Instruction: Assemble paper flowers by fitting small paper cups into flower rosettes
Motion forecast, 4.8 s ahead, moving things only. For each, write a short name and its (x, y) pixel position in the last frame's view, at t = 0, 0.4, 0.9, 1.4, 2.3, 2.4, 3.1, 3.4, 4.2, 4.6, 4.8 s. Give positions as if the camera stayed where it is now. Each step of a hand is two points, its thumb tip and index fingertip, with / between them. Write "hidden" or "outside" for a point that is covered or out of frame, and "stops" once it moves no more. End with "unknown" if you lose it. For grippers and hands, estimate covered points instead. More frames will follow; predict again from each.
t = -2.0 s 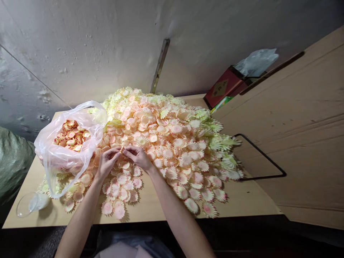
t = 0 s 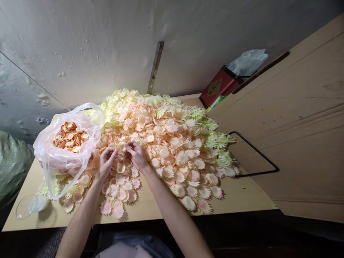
small stack of peach paper flower cups: (122, 148) (131, 142) (122, 148) (119, 151) stops
left hand: (118, 152)/(117, 153) (106, 150)/(105, 153) (116, 154)/(115, 154) (119, 152)/(119, 152) (119, 153)/(119, 153) stops
right hand: (124, 145)/(126, 147) (134, 139)/(136, 141) (124, 148)/(127, 146) (121, 153)/(123, 148) stops

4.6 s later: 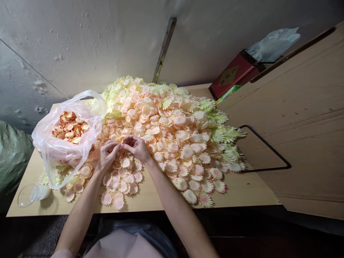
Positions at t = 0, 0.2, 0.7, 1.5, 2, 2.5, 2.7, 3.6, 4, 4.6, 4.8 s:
left hand: (121, 146)/(122, 146) (120, 146)/(122, 147) (114, 142)/(115, 144) (122, 146)/(121, 145) (120, 145)/(121, 147) (121, 145)/(121, 146) (119, 146)/(120, 147) (121, 147)/(121, 148) (111, 143)/(110, 138) (121, 146)/(121, 144) (122, 147)/(121, 145)

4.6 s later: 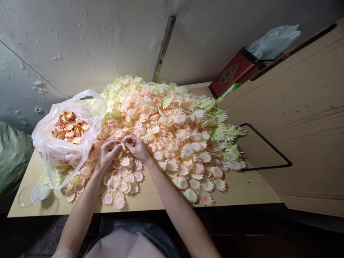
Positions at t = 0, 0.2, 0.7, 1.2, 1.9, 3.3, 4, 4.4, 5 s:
small stack of peach paper flower cups: (123, 145) (122, 143) (126, 140) (124, 141) (121, 143) (125, 147) (120, 144) (121, 141) (138, 138)
right hand: (122, 144)/(123, 143) (124, 142)/(126, 142) (125, 142)/(128, 133) (125, 141)/(126, 138) (123, 144)/(123, 142) (123, 145)/(124, 147) (121, 147)/(123, 145) (123, 146)/(126, 146) (138, 133)/(138, 140)

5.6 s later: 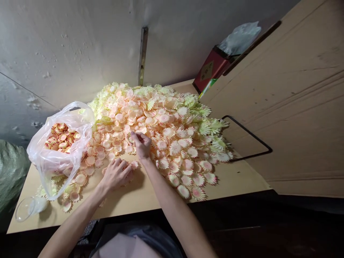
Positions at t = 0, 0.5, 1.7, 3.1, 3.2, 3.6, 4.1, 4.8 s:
small stack of peach paper flower cups: (132, 135) (125, 135) (115, 151) (117, 148) (117, 148) (118, 147) (113, 151) (110, 152)
left hand: (129, 170)/(129, 167) (116, 131)/(115, 114) (114, 149)/(113, 150) (114, 149)/(113, 147) (115, 149)/(114, 147) (117, 150)/(117, 148) (110, 147)/(110, 149) (103, 145)/(104, 146)
right hand: (132, 133)/(132, 140) (124, 138)/(125, 136) (114, 152)/(127, 155) (116, 148)/(121, 154) (116, 149)/(121, 154) (116, 148)/(123, 154) (112, 152)/(116, 154) (113, 153)/(116, 156)

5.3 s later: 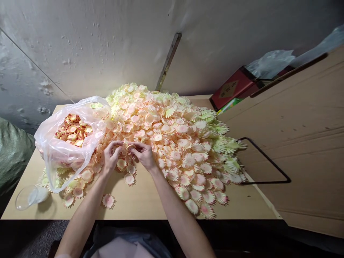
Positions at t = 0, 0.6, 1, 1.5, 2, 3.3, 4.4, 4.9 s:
left hand: (121, 147)/(123, 145) (131, 150)/(129, 147) (131, 151)/(130, 147) (126, 148)/(127, 145) (122, 146)/(122, 147) (114, 143)/(114, 143) (125, 147)/(126, 146) (129, 150)/(130, 151)
right hand: (129, 148)/(128, 145) (129, 148)/(130, 151) (129, 148)/(132, 154) (127, 150)/(127, 152) (125, 151)/(123, 152) (131, 145)/(130, 148) (129, 147)/(133, 156) (129, 150)/(135, 158)

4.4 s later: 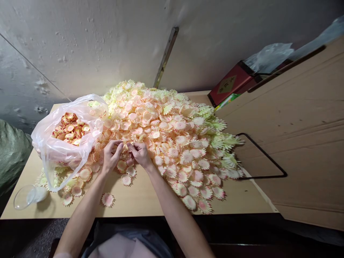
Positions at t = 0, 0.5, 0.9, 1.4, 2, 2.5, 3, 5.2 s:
left hand: (123, 145)/(124, 144) (127, 149)/(128, 149) (126, 148)/(126, 149) (110, 141)/(112, 144) (117, 143)/(117, 145) (118, 145)/(120, 140) (115, 185)/(118, 168) unknown
right hand: (127, 145)/(131, 154) (126, 148)/(133, 155) (127, 147)/(133, 156) (125, 148)/(133, 158) (126, 145)/(127, 151) (124, 148)/(126, 146) (132, 144)/(130, 147) (149, 135)/(137, 141)

